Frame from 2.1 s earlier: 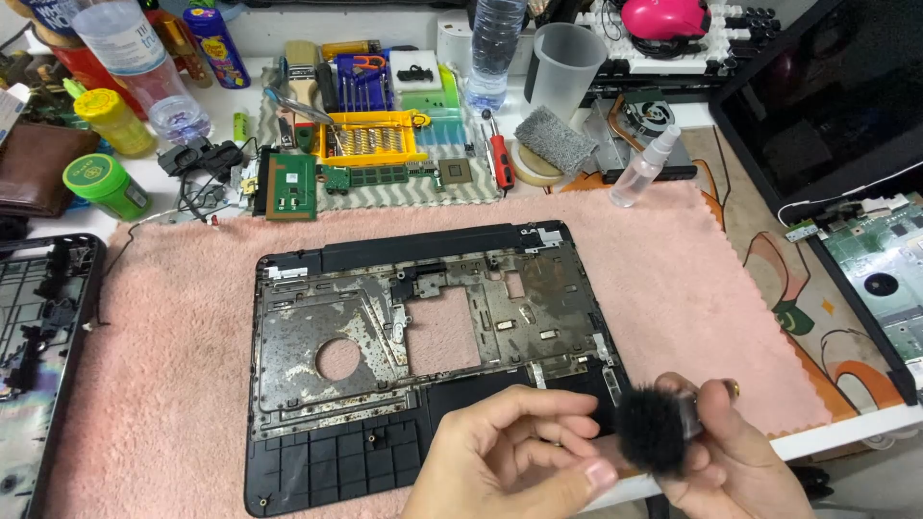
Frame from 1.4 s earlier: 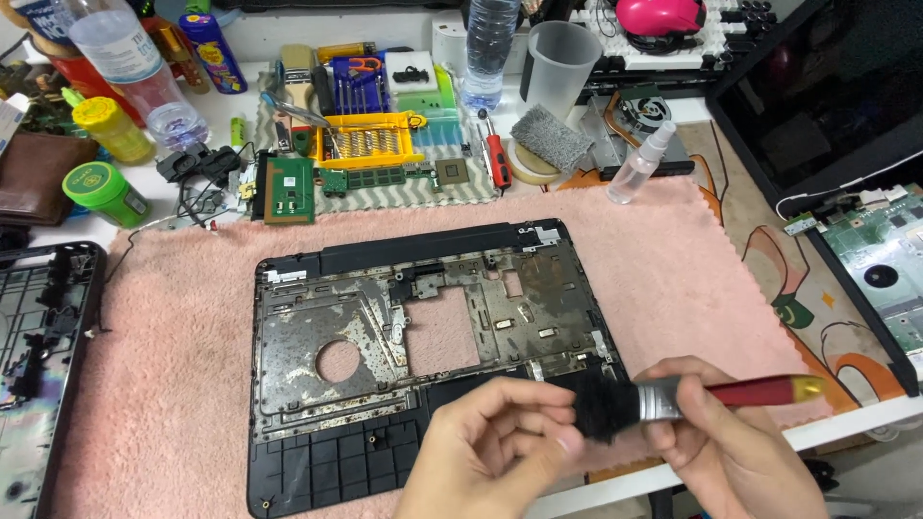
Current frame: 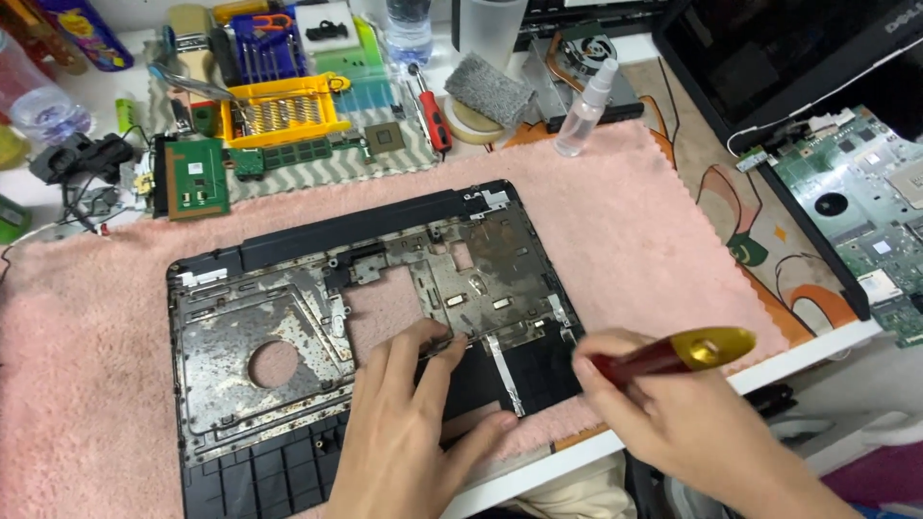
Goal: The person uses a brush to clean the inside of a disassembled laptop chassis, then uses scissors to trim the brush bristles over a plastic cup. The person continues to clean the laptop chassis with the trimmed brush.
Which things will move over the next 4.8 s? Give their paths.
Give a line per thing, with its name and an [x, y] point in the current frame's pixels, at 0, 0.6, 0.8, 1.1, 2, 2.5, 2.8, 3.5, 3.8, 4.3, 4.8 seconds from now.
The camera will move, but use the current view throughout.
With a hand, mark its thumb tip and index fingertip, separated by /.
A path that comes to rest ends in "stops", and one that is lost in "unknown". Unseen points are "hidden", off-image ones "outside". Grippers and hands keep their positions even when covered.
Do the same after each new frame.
red and yellow paintbrush: [649, 359] [689, 305] [654, 322] [710, 267] [617, 206] [591, 238] [586, 231] [577, 183] [564, 157] [522, 116] [473, 156]
left hand: [509, 416]/[463, 339] [509, 415]/[465, 343] [510, 414]/[466, 341] [511, 411]/[460, 336] [487, 405]/[414, 332] [488, 407]/[417, 339] [480, 406]/[420, 348] [476, 401]/[418, 350] [440, 391]/[414, 352] [441, 378]/[414, 351] [407, 340]/[415, 338]
right hand: [583, 373]/[585, 391] [633, 338]/[627, 355] [612, 350]/[605, 370] [628, 302]/[613, 301] [547, 248]/[539, 247] [520, 278]/[513, 271] [497, 272]/[488, 254] [525, 224]/[525, 226] [526, 181]/[537, 210] [467, 165]/[466, 172] [419, 189]/[417, 167]

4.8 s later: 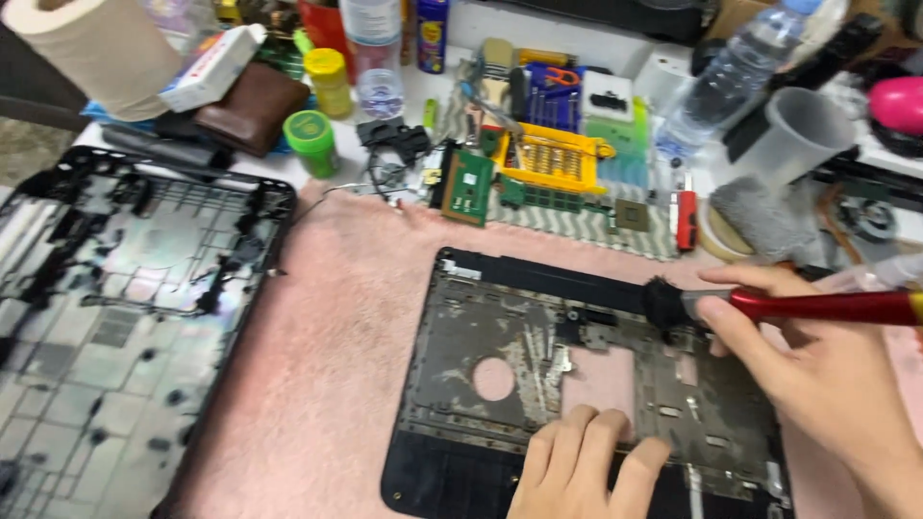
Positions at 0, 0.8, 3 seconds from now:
red and yellow paintbrush: [793, 306] [843, 404] outside
black laptop palmrest chassis with metal plate: [588, 396] [600, 395] [680, 432]
left hand: [656, 449]/[659, 449] [445, 289]/[450, 282] [540, 436]/[568, 412]
right hand: [710, 306]/[707, 281] [800, 381]/[771, 383] [868, 375]/[839, 389]

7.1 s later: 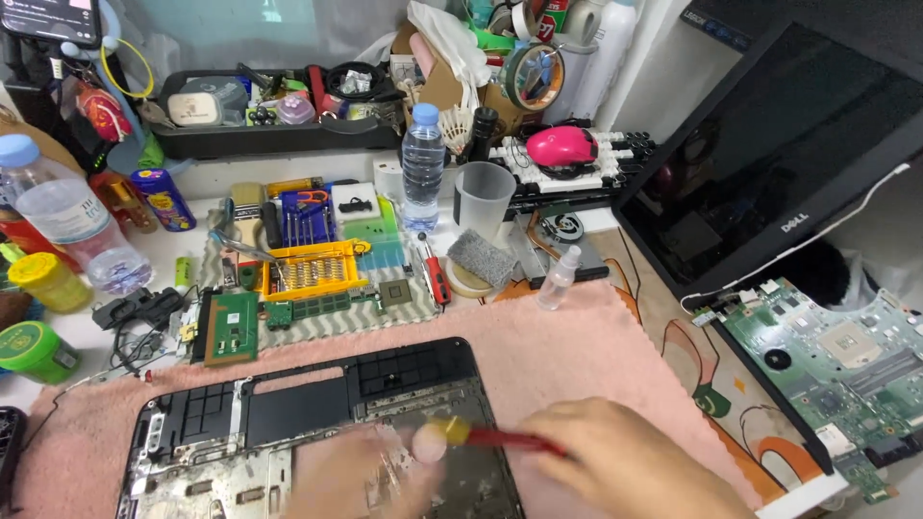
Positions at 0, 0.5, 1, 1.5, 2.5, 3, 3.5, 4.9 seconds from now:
red and yellow paintbrush: [505, 440] [440, 406] [408, 402] [416, 431] hidden hidden [413, 441] [526, 442]
translucent plastic cup: [482, 200] [482, 200] [513, 165] [555, 388] stops
steel scissors: hidden hidden hidden hidden hidden [650, 29] [742, 393] hidden
left hand: [438, 431]/[420, 455] [442, 407]/[460, 412] [407, 393]/[426, 402] [434, 431]/[449, 419] [366, 328]/[361, 327] unknown
right hand: [528, 461]/[506, 443] [499, 224]/[495, 197] [539, 201]/[536, 191] [621, 431]/[584, 398] [537, 45]/[539, 40] outside [765, 421]/[730, 398] unknown

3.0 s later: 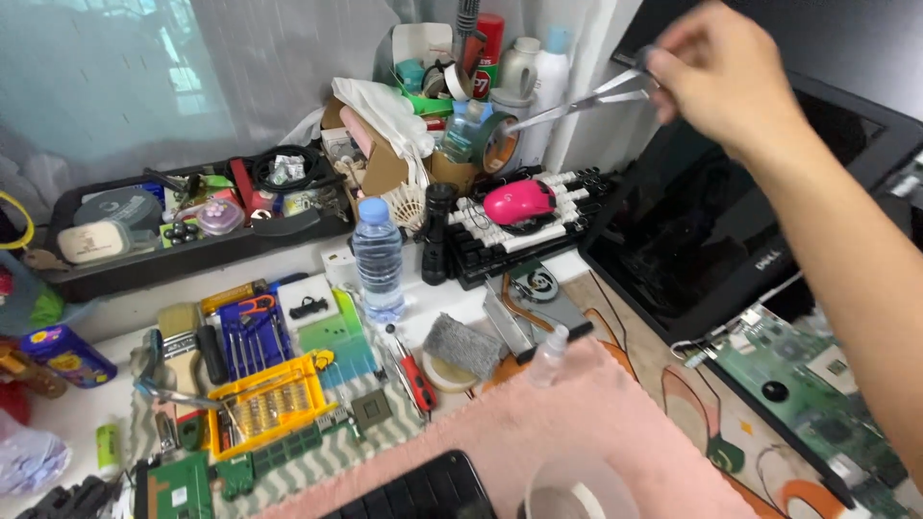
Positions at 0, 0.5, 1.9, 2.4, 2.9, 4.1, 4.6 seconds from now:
steel scissors: [591, 99] [763, 471] hidden hidden outside outside outside
right hand: [649, 59]/[657, 56] [796, 503]/[752, 477] unknown

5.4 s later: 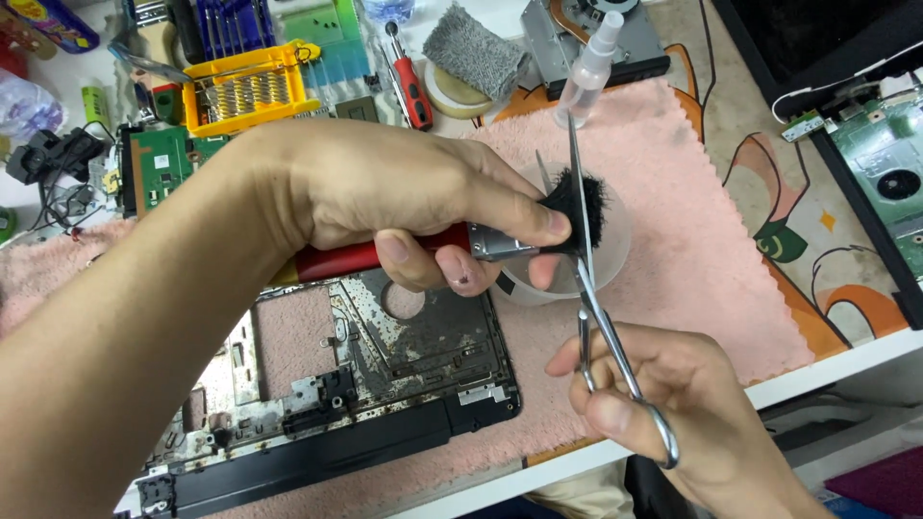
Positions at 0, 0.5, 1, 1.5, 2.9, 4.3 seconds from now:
red and yellow paintbrush: [440, 242] [437, 239] [443, 247] [442, 239] [436, 229] [423, 224]
steel scissors: [591, 300] [585, 297] [595, 289] [589, 301] [581, 310] [658, 298]
left hand: [564, 235]/[537, 289] [560, 232]/[533, 285] [575, 242]/[545, 296] [570, 231]/[548, 292] [567, 227]/[549, 284] [566, 195]/[518, 174]
right hand: [585, 402]/[552, 377] [563, 402]/[552, 390] [610, 388]/[538, 348] [562, 403]/[554, 394] [565, 338]/[522, 347] [640, 398]/[617, 351]

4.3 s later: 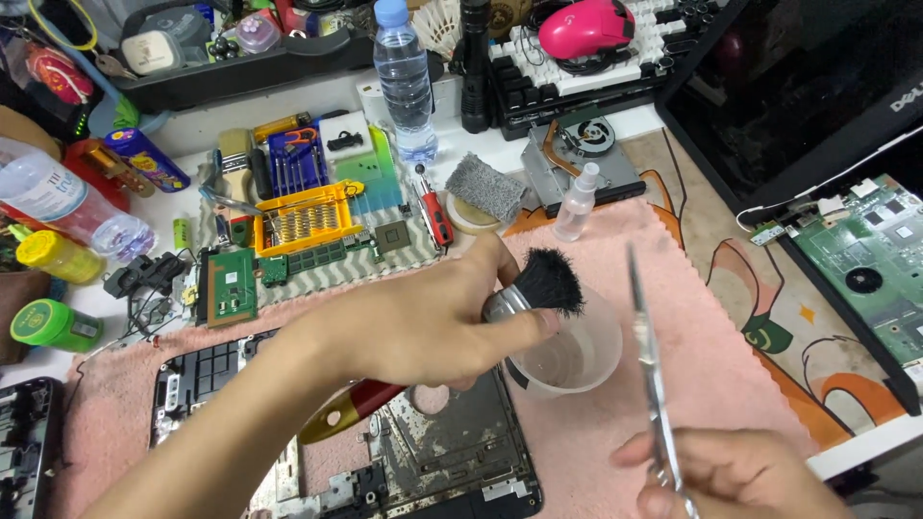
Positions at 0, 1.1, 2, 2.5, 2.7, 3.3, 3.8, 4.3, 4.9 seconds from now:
red and yellow paintbrush: [447, 346] [434, 323] [421, 314] [417, 306] [414, 307] [412, 304] [414, 299] [434, 301] [431, 335]
steel scissors: [656, 396] [679, 344] [665, 344] [651, 344] stops
left hand: [554, 326]/[519, 302] [545, 334]/[521, 332] [524, 347]/[518, 321] [500, 313]/[508, 342] [503, 313]/[507, 342] [495, 310]/[503, 367] [486, 309]/[505, 366] [482, 309]/[508, 328] [524, 318]/[505, 289]
right hand: [650, 497]/[624, 449] [730, 396]/[754, 393] [586, 336]/[571, 308] [574, 332]/[565, 302] [576, 329]/[557, 306] [579, 322]/[559, 312] [609, 474]/[600, 461] outside [631, 451]/[634, 477]

